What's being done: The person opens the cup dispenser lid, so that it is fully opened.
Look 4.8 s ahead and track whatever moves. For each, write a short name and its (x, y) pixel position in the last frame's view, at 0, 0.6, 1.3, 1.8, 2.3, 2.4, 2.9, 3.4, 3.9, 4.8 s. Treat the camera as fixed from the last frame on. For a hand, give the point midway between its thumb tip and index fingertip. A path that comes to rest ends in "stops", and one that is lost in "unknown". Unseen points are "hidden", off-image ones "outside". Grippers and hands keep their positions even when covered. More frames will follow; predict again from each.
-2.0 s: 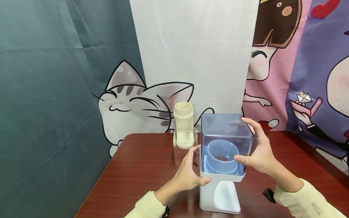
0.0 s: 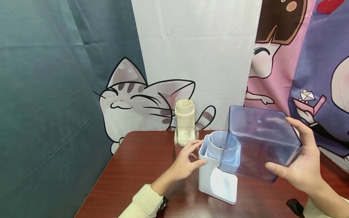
transparent blue dispenser lid: (259, 142) (269, 148) (268, 155) (267, 160) (265, 162) (265, 163) (266, 163) (256, 167) (243, 171) (232, 167)
pale blue cup dispenser base: (219, 166) (219, 165) (221, 163) (221, 161) (223, 159) (223, 159) (223, 153) (223, 148) (222, 141) (219, 129)
left hand: (206, 152) (205, 147) (205, 144) (202, 142) (212, 143) (214, 143) (216, 142) (216, 138) (216, 132) (214, 120)
right hand: (275, 143) (286, 149) unknown

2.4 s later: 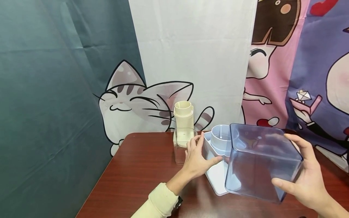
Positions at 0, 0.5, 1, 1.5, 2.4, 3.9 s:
transparent blue dispenser lid: (261, 161) (263, 162) (253, 166) (241, 171) (230, 167) hidden
pale blue cup dispenser base: (221, 159) (221, 153) (221, 148) (221, 141) (217, 130) hidden
left hand: (212, 144) (214, 142) (214, 138) (214, 132) (212, 120) unknown
right hand: (278, 160) (279, 158) (268, 162) (253, 162) (240, 159) unknown

